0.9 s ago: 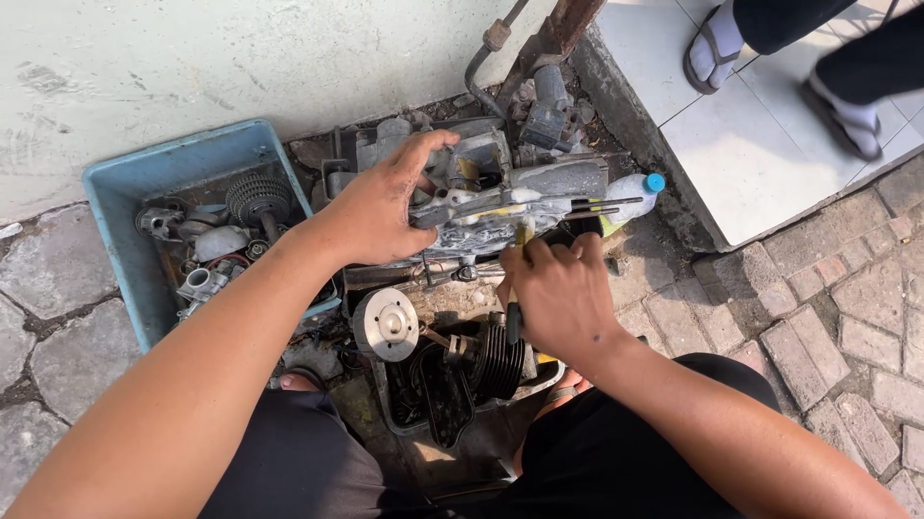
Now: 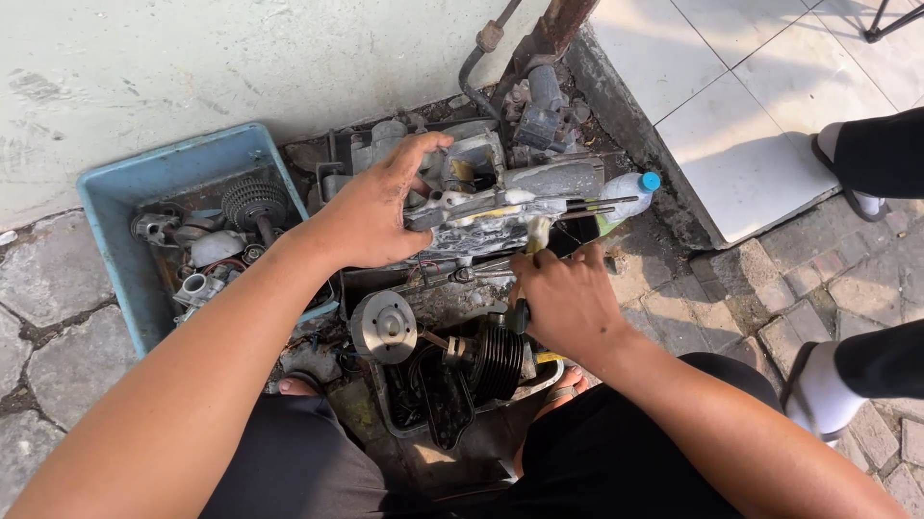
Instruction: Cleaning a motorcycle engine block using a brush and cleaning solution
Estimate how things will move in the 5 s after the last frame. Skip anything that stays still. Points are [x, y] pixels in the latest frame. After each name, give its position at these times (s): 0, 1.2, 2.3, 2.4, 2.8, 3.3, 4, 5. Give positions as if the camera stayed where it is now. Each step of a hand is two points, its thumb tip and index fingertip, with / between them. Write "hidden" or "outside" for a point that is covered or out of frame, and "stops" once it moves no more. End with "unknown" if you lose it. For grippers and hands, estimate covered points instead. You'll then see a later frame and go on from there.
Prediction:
yellow brush with dark handle: [528, 270] [463, 284] [490, 281] [461, 303] [496, 289] [500, 276] [482, 290] [489, 302]
right hand: [529, 292]/[523, 277] [453, 303]/[455, 285] [487, 302]/[493, 300] [455, 320]/[462, 312] [506, 305]/[493, 290] [505, 299]/[499, 280] [466, 308]/[480, 293] [480, 317]/[487, 309]

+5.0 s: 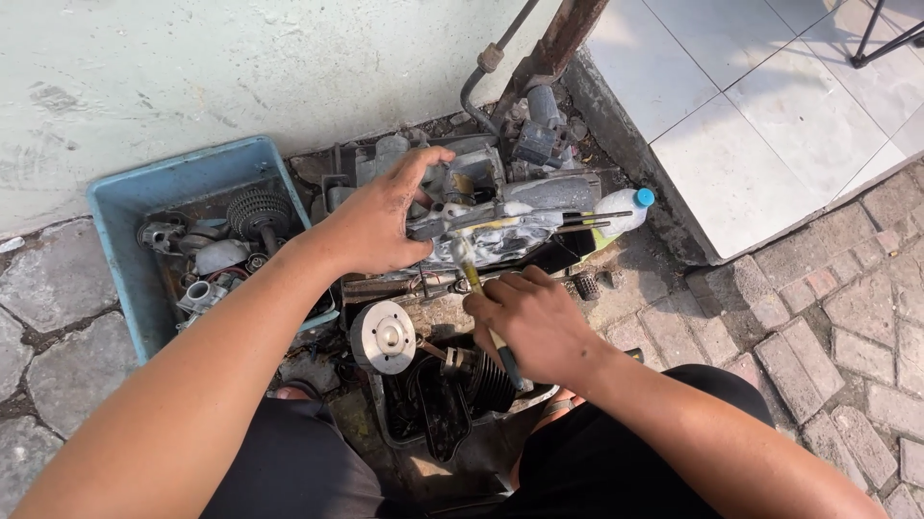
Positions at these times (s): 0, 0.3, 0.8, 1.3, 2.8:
yellow brush with dark handle: [487, 310] [505, 308] [522, 283] [527, 285] [460, 306]
right hand: [478, 323]/[485, 317] [490, 308]/[501, 303] [518, 310]/[520, 292] [535, 288]/[525, 276] [450, 322]/[459, 308]

